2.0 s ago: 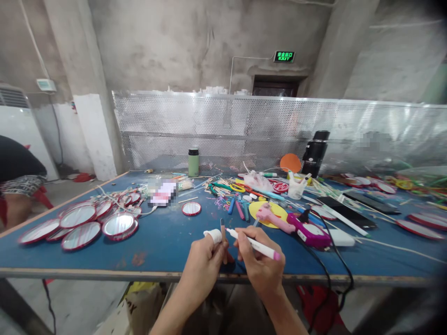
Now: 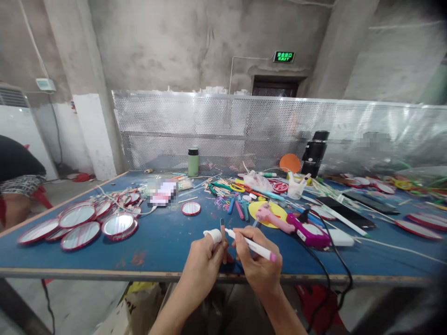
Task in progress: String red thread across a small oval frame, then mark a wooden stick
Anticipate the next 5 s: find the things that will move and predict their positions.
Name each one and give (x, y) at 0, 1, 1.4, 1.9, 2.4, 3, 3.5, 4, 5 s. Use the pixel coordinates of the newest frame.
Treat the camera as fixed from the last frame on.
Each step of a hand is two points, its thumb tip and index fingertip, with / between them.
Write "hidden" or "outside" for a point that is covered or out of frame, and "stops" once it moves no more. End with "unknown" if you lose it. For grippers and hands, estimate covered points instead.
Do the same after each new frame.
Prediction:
white marker with pink end: (251, 245) (255, 245) (251, 247) (249, 246) (249, 247) (252, 247) (258, 240) (258, 236) (253, 236)
right hand: (238, 234)/(232, 236) (241, 235)/(235, 237) (239, 236)/(232, 237) (238, 235)/(231, 238) (238, 235)/(231, 238) (240, 235)/(233, 238) (245, 230)/(240, 231) (244, 224)/(240, 231) (240, 227)/(234, 231)

